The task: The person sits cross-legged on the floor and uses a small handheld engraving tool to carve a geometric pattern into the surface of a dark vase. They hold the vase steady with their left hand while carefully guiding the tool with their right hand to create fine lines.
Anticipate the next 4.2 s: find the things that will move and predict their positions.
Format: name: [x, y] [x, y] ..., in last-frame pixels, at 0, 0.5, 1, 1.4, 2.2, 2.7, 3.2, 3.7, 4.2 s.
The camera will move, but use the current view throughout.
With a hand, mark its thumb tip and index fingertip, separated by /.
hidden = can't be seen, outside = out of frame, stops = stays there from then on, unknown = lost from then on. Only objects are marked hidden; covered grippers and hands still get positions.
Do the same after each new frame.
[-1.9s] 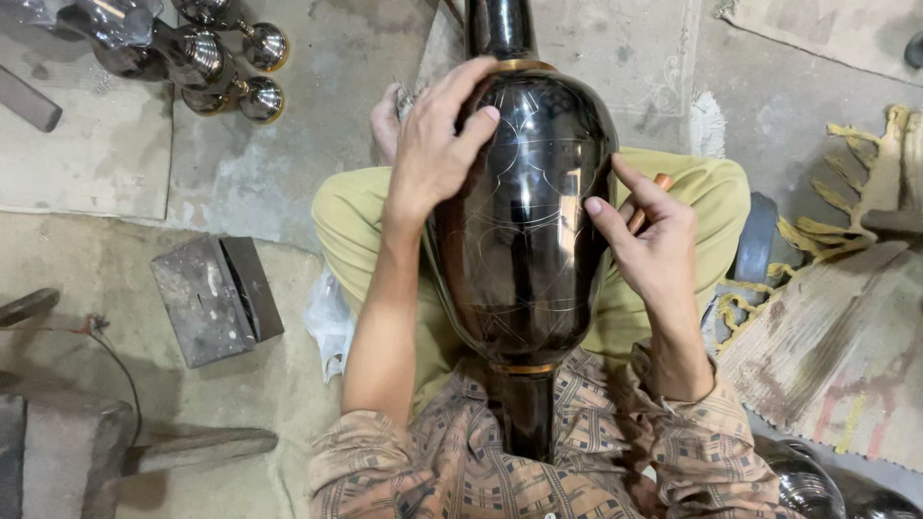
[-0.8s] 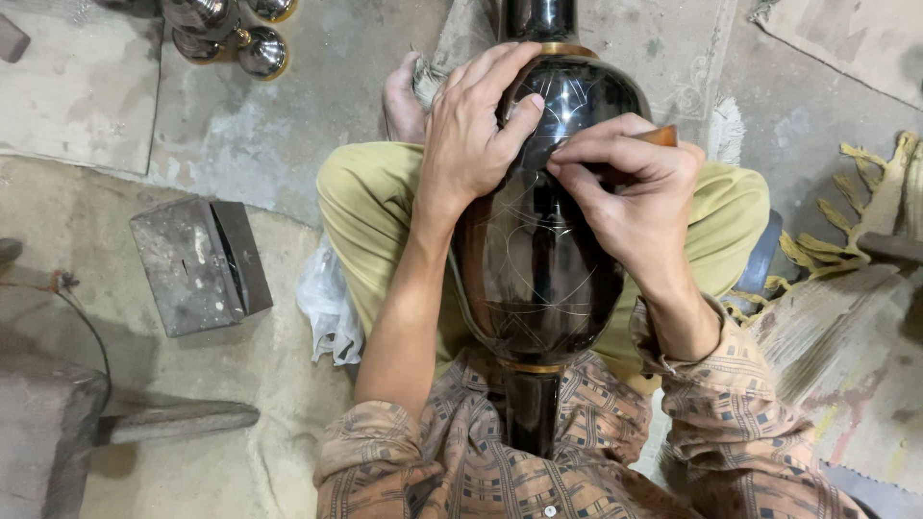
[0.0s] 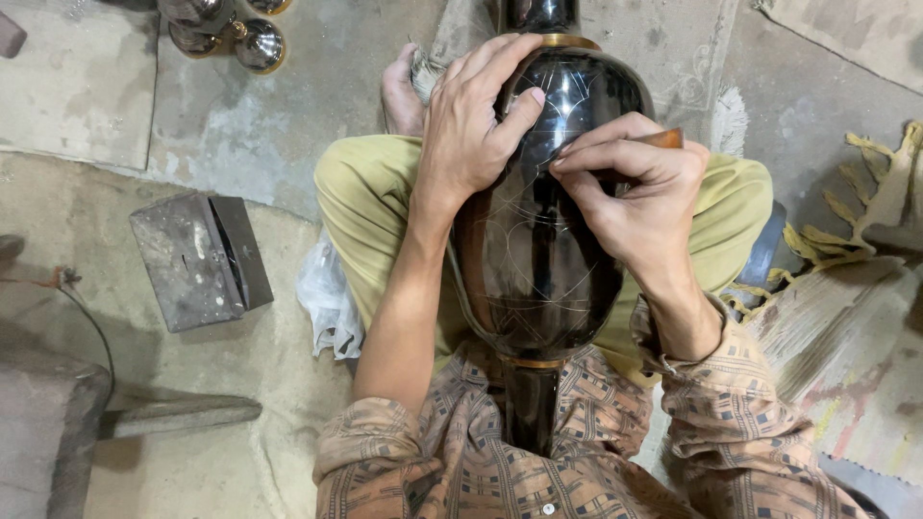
engraving tool with orange wooden handle: [623, 150] [625, 159] [630, 175] [636, 196] [671, 183] [672, 184] [671, 187] [662, 199] [662, 199]
right hand: [568, 163]/[561, 157] [571, 177]/[565, 170] [575, 193]/[570, 186] [581, 208]/[578, 208] [607, 172]/[621, 170] [606, 172]/[620, 171] [607, 174]/[619, 172] [597, 185]/[611, 187] [597, 186]/[610, 187]

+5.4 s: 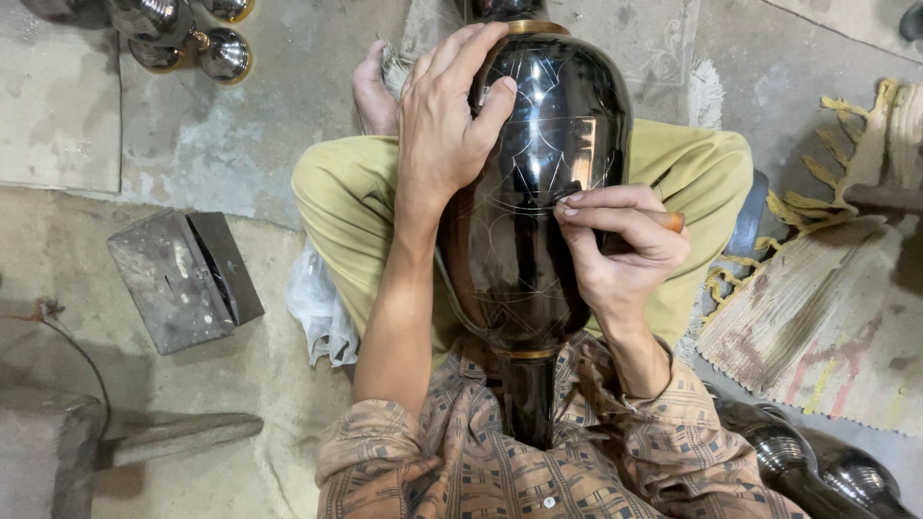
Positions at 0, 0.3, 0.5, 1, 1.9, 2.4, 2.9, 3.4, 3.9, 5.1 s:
engraving tool with orange wooden handle: [626, 216] [627, 187] [613, 137] [608, 122] [608, 131] [614, 137] [620, 149] [625, 168] [638, 167] [647, 161]
right hand: [563, 208]/[571, 213] [566, 185]/[573, 186] [560, 149]/[554, 145] [555, 139]/[547, 131] [551, 141]/[547, 139] [556, 157]/[554, 153] [559, 166]/[559, 168] [566, 185]/[566, 186] [575, 163]/[584, 164] [580, 154]/[593, 154]

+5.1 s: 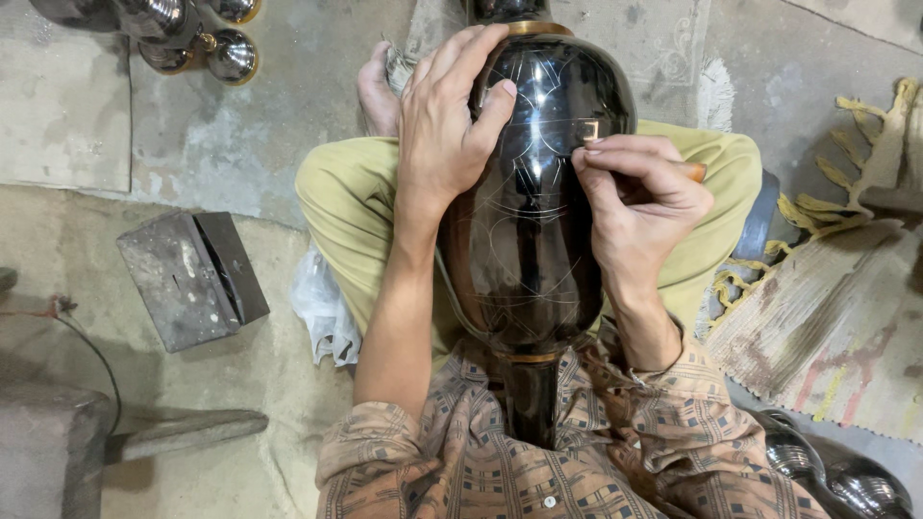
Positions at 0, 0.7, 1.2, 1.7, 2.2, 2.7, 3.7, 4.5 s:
engraving tool with orange wooden handle: [645, 164] [640, 176] [633, 186] [628, 196] [623, 204] [715, 147] [657, 187] [604, 131]
left hand: [506, 88]/[498, 28] [507, 89]/[497, 27] [504, 89]/[494, 26] [506, 87]/[493, 24] [507, 86]/[495, 26] [504, 87]/[488, 26] [418, 100]/[432, 69] [484, 105]/[474, 32]
right hand: [577, 158]/[590, 158] [571, 170]/[585, 171] [567, 181]/[578, 182] [561, 191]/[572, 193] [562, 200]/[567, 202] [678, 130]/[677, 122] [604, 176]/[635, 136] [537, 150]/[540, 110]

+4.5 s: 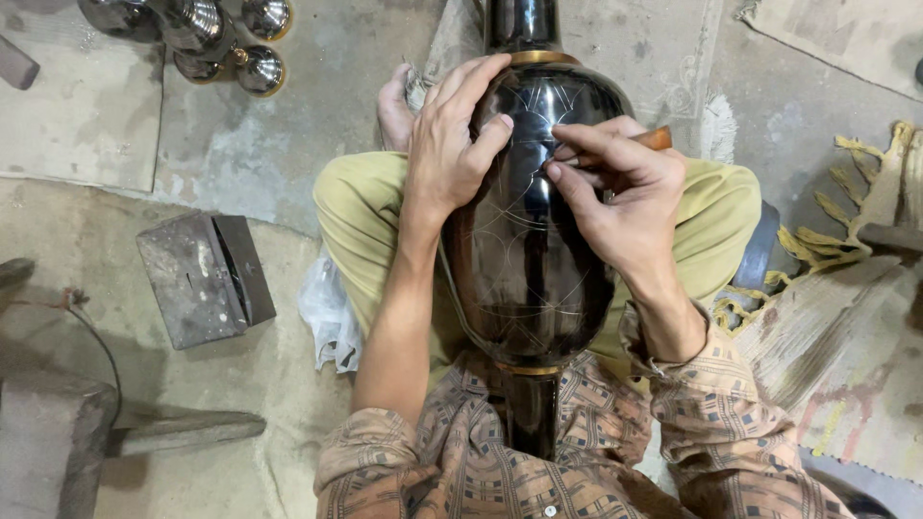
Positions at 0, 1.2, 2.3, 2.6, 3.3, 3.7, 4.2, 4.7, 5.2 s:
engraving tool with orange wooden handle: [616, 150] [614, 161] [631, 205] [632, 208] [658, 185] [658, 188] [655, 192] [647, 209] [643, 228]
right hand: [553, 165]/[558, 129] [559, 170]/[555, 165] [577, 218]/[577, 216] [578, 220]/[579, 219] [602, 176]/[613, 174] [602, 178]/[610, 178] [599, 179]/[608, 182] [587, 198]/[598, 202] [581, 215]/[592, 220]

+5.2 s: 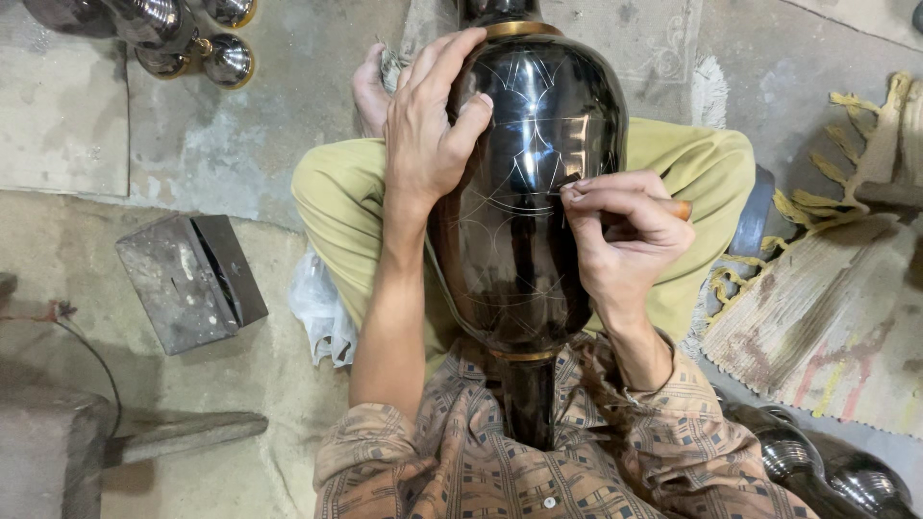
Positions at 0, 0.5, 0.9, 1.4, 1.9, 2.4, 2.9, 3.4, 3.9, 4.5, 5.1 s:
engraving tool with orange wooden handle: [632, 203] [626, 211] [609, 127] [600, 124] [603, 129] [604, 134] [606, 139] [609, 151] [616, 165] [631, 165] [639, 155]
right hand: [566, 193]/[577, 198] [564, 205]/[571, 210] [551, 143]/[548, 138] [542, 140]/[538, 136] [546, 149]/[541, 144] [546, 147]/[542, 146] [555, 160]/[547, 159] [556, 168]/[551, 168] [560, 181]/[562, 184] [569, 170]/[576, 171] [577, 147]/[589, 150]

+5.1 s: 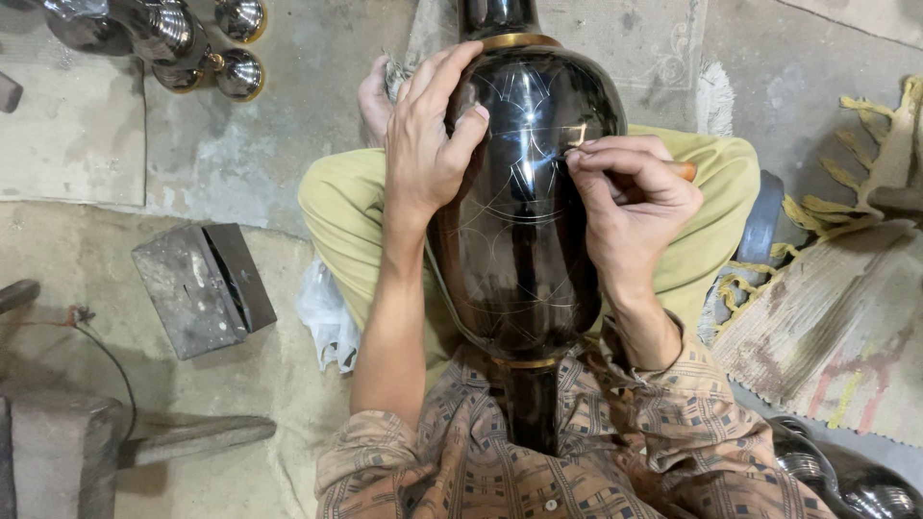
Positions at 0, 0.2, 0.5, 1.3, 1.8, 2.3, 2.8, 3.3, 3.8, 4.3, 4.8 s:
engraving tool with orange wooden handle: [636, 166] [634, 171] [634, 169] [624, 191] [617, 205] [619, 200] [635, 192] [647, 186] [643, 228] [641, 240] [630, 298]
left hand: [480, 114]/[474, 49] [483, 111]/[474, 40] [483, 110]/[474, 40] [481, 112]/[471, 48] [479, 111]/[471, 43] [479, 112]/[470, 47] [450, 79]/[432, 42] [391, 112]/[420, 70] [405, 119]/[418, 75] [508, 109]/[470, 41] [509, 107]/[471, 42]
right hand: [574, 158]/[585, 161] [571, 164]/[581, 168] [574, 161]/[584, 164] [560, 184]/[568, 191] [556, 201]/[562, 206] [563, 198]/[568, 202] [631, 133]/[606, 183] [621, 172]/[618, 156] [616, 213]/[621, 184] [609, 228]/[616, 195] [582, 311]/[605, 255]

